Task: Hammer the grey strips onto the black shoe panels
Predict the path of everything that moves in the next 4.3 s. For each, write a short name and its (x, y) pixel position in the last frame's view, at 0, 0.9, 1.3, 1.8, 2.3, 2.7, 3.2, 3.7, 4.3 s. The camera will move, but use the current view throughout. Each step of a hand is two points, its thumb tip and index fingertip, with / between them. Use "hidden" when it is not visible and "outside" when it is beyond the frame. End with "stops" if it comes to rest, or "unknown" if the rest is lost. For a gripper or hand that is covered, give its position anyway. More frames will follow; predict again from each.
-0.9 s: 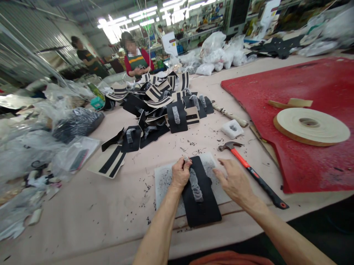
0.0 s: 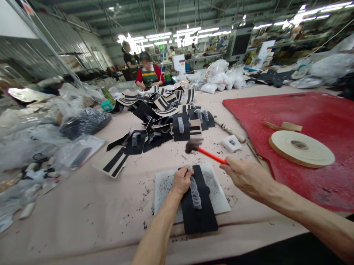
claw hammer with red and black handle: (224, 162) (235, 184) (235, 183) (235, 183) (235, 183) (235, 183) (235, 183) (235, 183) (238, 185)
small white-wrapped punch tool: (189, 169) (188, 169) (180, 165) (159, 167) (182, 165) (179, 167) (176, 168) (177, 168) (181, 170)
black shoe panel with grey strip: (197, 199) (197, 199) (197, 199) (201, 188) (197, 199) (191, 201) stops
left hand: (191, 171)/(193, 170) (191, 171)/(193, 169) (187, 163)/(185, 167) (164, 165)/(163, 166) (186, 163)/(184, 162) (182, 166)/(181, 166) (178, 168)/(178, 168) (181, 169)/(181, 169) (183, 172)/(185, 171)
right hand: (223, 165)/(229, 169) (227, 174)/(228, 174) (197, 197)/(188, 196) (201, 173)/(201, 170) (192, 184)/(194, 176) (187, 191)/(187, 181) (186, 191)/(186, 182) (186, 193)/(186, 181) (232, 184)/(234, 187)

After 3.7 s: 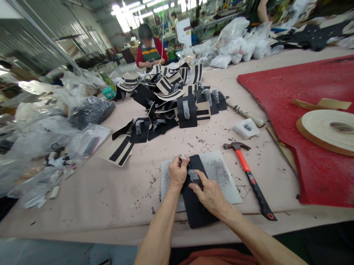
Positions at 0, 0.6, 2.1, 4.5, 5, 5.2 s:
small white-wrapped punch tool: (183, 158) (187, 160) (186, 163) (156, 174) (162, 172) (169, 172)
black shoe panel with grey strip: (118, 150) (118, 150) (118, 150) hidden (193, 192) (191, 190)
left hand: (187, 159)/(187, 159) (190, 163)/(192, 162) (189, 161)/(189, 162) (147, 176)/(162, 179) (167, 171)/(167, 172) (175, 173)/(175, 174)
right hand: (192, 184)/(193, 172) (246, 176)/(248, 179) (200, 183)/(189, 176) unknown

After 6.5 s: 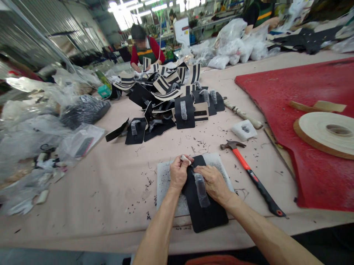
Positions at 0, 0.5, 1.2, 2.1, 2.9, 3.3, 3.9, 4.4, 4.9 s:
claw hammer with red and black handle: (251, 174) (251, 174) (248, 163) (251, 172) (261, 174) stops
small white-wrapped punch tool: (185, 159) (188, 159) (191, 161) (191, 162) (165, 157) (170, 162) (186, 161) (189, 160) (192, 163)
left hand: (188, 159)/(189, 159) (192, 161)/(192, 160) (194, 164)/(196, 163) (194, 165)/(197, 165) (169, 154)/(168, 155) (177, 162)/(175, 160) (190, 161)/(189, 160) (193, 162)/(192, 161) (195, 164)/(196, 162)
right hand: (199, 174)/(193, 173) (203, 176)/(195, 173) (245, 165)/(247, 176) (252, 175)/(256, 181) (208, 178)/(205, 176) (200, 180)/(202, 168) (191, 186)/(197, 177) (191, 188)/(197, 176) (254, 173)/(255, 172)

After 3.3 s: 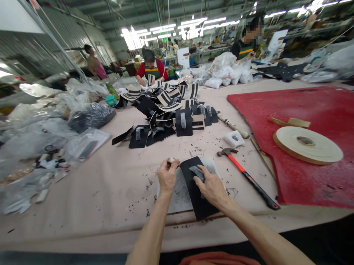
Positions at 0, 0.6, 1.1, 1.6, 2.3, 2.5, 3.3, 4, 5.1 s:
claw hammer with red and black handle: (246, 174) (246, 174) (246, 174) (245, 176) (230, 148) (227, 156) (249, 179) stops
small white-wrapped punch tool: (171, 160) (185, 161) (187, 161) (189, 163) (190, 163) (190, 164) (188, 164) (171, 170) (173, 166)
left hand: (177, 160)/(176, 160) (188, 161)/(187, 161) (191, 162)/(190, 163) (192, 165)/(193, 163) (192, 166)/(195, 166) (192, 166)/(194, 167) (191, 163)/(191, 166) (173, 168)/(178, 173) (177, 165)/(177, 169)
right hand: (196, 176)/(198, 167) (188, 182)/(193, 176) (188, 185)/(193, 176) (241, 174)/(242, 173) (225, 151)/(230, 157) (218, 163)/(224, 170) (196, 185)/(190, 186) (149, 173)/(147, 176) (183, 124)/(183, 117)

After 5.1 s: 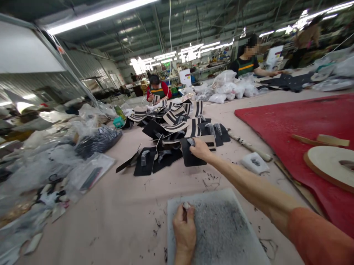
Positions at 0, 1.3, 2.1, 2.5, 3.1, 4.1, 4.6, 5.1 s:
claw hammer with red and black handle: (298, 235) (298, 235) (292, 234) (262, 216) (255, 226) (293, 236) stops
small white-wrapped punch tool: (186, 207) (200, 196) (205, 199) (207, 199) (206, 204) (177, 196) (184, 205) (199, 198)
black shoe panel with grey strip: (193, 151) (223, 247) (225, 251) (225, 251) (225, 251) (222, 246) (230, 254) (224, 246)
left hand: (192, 206)/(191, 210) (204, 196)/(202, 194) (208, 202)/(211, 201) (209, 204)/(212, 204) (208, 204)/(211, 203) (180, 192)/(180, 193) (190, 205)/(189, 205) (203, 199)/(202, 197)
right hand: (193, 149)/(192, 141) (214, 240)/(214, 223) (278, 222)/(281, 222) (248, 212)/(253, 220) (243, 219)/(253, 228) (225, 229)/(222, 228) (213, 218)/(218, 205) (210, 229)/(212, 217)

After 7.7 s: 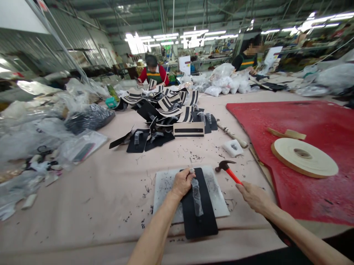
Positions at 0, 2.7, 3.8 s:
small white-wrapped punch tool: (191, 171) (159, 182) (164, 177)
black shoe panel with grey strip: (121, 140) hidden (195, 202)
left hand: (192, 174)/(195, 173) (163, 178)/(164, 182) (169, 177)/(168, 179)

